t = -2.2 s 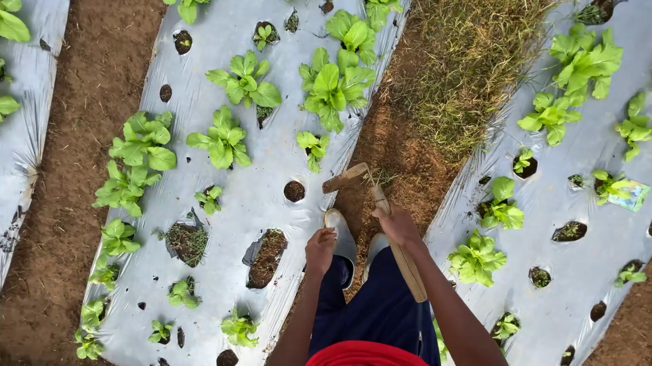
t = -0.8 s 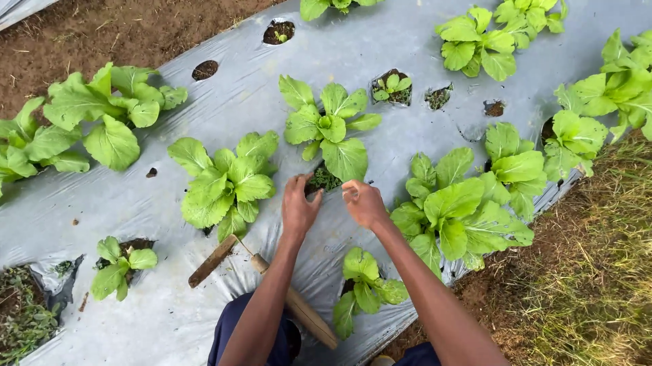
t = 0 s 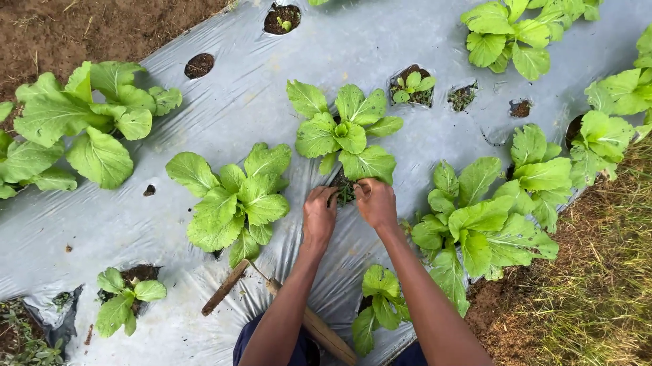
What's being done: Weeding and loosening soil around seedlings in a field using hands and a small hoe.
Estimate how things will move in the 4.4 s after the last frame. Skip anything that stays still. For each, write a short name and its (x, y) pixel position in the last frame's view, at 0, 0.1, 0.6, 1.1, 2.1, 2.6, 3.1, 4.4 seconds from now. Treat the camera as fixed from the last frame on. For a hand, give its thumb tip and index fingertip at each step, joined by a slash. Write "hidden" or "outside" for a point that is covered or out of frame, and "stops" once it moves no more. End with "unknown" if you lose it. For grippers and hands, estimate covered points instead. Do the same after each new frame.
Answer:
left hand: (335, 195)/(337, 188) (332, 196)/(334, 188) (336, 200)/(334, 190) (337, 195)/(335, 191) (346, 205)/(336, 182) (343, 199)/(335, 180) (345, 205)/(340, 188) (331, 197)/(334, 185)
right hand: (355, 189)/(358, 185) (354, 184)/(359, 184) (350, 189)/(356, 202) (356, 190)/(358, 200) (358, 202)/(354, 194) (369, 187)/(371, 181) (358, 190)/(362, 190) (360, 188)/(356, 183)

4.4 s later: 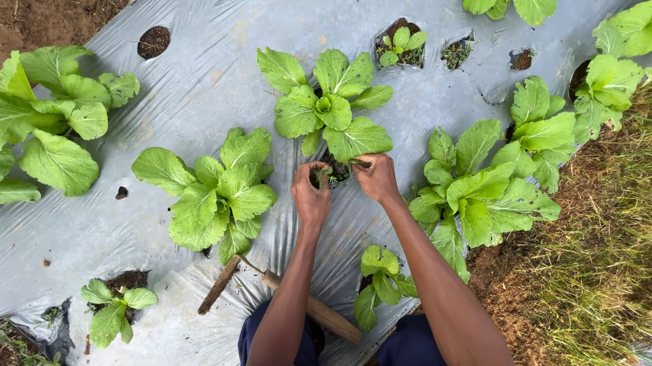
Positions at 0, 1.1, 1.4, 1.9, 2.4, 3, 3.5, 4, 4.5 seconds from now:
clump of weeds with soil: (331, 175) (333, 175) (330, 172) (369, 209) (487, 348) hidden hidden hidden hidden
left hand: (321, 179)/(323, 166) (331, 177)/(331, 167) (328, 174)/(328, 167) (366, 204)/(366, 198) (479, 360)/(487, 334) (343, 271)/(348, 263) (195, 268)/(183, 253) (173, 255)/(177, 236) (217, 257)/(224, 260)
right hand: (351, 166)/(347, 162) (345, 172)/(341, 173) (352, 170)/(352, 169) (398, 211)/(398, 205) (499, 365)/(491, 346) (394, 280)/(387, 266) (255, 261)/(248, 234) (223, 241)/(213, 212) (224, 227)/(214, 206)

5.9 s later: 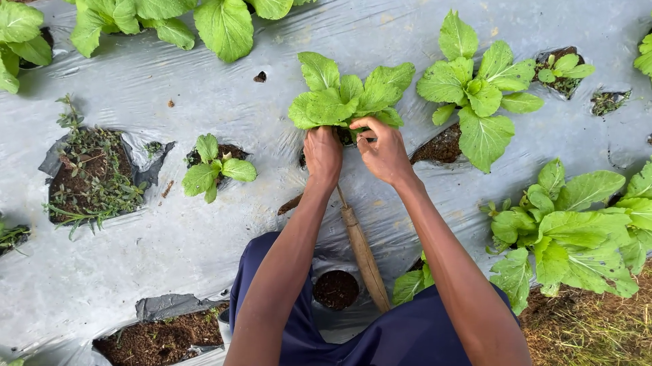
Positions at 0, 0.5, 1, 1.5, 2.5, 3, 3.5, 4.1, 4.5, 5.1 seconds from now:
left hand: (329, 134)/(330, 140) (332, 132)/(332, 140) (342, 149)/(341, 145) (338, 159)/(346, 154) outside/(492, 354) (465, 319)/(464, 290) (201, 239)/(194, 231) (211, 228)/(194, 222) (189, 280)/(185, 267) (146, 288)/(141, 277)
right hand: (362, 139)/(350, 125) (362, 143)/(353, 131) (373, 152)/(368, 135) (387, 170)/(380, 155) (543, 359)/(529, 327) (467, 266)/(455, 248) (246, 241)/(241, 231) (228, 240)/(224, 222) (238, 246)/(232, 225) (233, 248)/(231, 226)

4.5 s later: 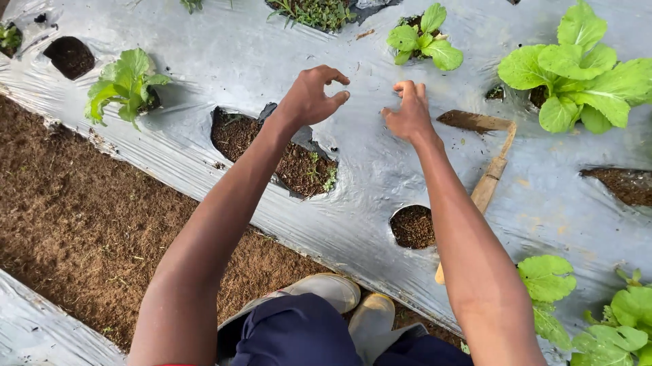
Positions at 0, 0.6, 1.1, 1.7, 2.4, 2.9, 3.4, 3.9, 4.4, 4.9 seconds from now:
left hand: (346, 93)/(346, 85) (309, 75)/(309, 67) (299, 146)/(314, 140) (309, 149)/(317, 153) (315, 166)/(309, 162) (297, 239)/(301, 240) (313, 185)/(315, 174) (329, 177)/(328, 170) (318, 177)/(327, 180) (307, 231)/(306, 226)
right hand: (384, 110)/(393, 92) (382, 108)/(391, 92) (337, 131)/(343, 129) (303, 169)/(318, 167) (324, 167)/(323, 176) (315, 215)/(324, 231) (334, 195)/(337, 188) (339, 184)/(338, 187) stops

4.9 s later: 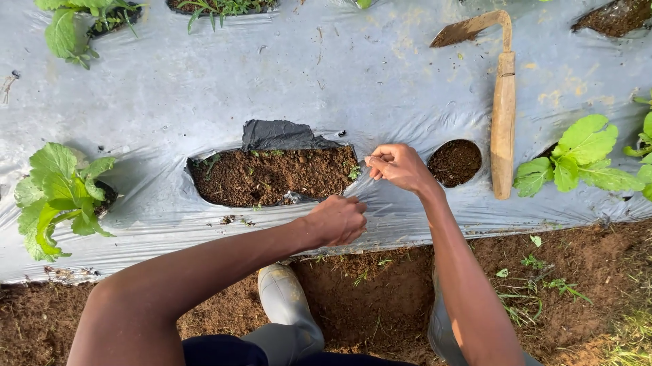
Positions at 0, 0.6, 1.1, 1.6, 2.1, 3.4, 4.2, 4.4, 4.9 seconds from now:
small green weed tuft: (354, 173) (355, 171) (359, 196) hidden hidden hidden hidden hidden hidden
leafy weed sprig: hidden hidden hidden hidden (257, 4) (257, 4) (257, 4) (249, 3) outside
left hand: (361, 231)/(354, 227) (358, 179)/(353, 169) (356, 202)/(358, 200) (375, 248)/(371, 237) (281, 110)/(277, 105) outside outside outside outside
right hand: (371, 162)/(367, 166) (371, 161)/(367, 167) (365, 157)/(365, 168) (354, 150)/(355, 154) (266, 34)/(274, 7) outside outside outside outside

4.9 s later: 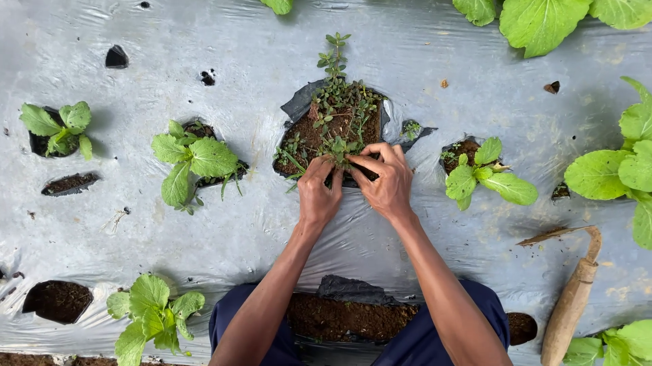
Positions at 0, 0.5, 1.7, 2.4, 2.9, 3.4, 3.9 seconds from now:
leafy weed sprig: (339, 150) (344, 143) (347, 167) (335, 169) stops
left hand: (345, 166)/(339, 164) (342, 164)/(338, 156) (343, 178)/(343, 175) (325, 171)/(320, 152) (328, 166)/(327, 148) (330, 179)/(324, 159) (313, 179)/(295, 153)
right hand: (351, 167)/(350, 160) (344, 168)/(347, 158) (349, 170)/(348, 173) (358, 162)/(332, 146) (343, 153)/(343, 149) (348, 132)/(374, 135) (349, 141)/(355, 153)

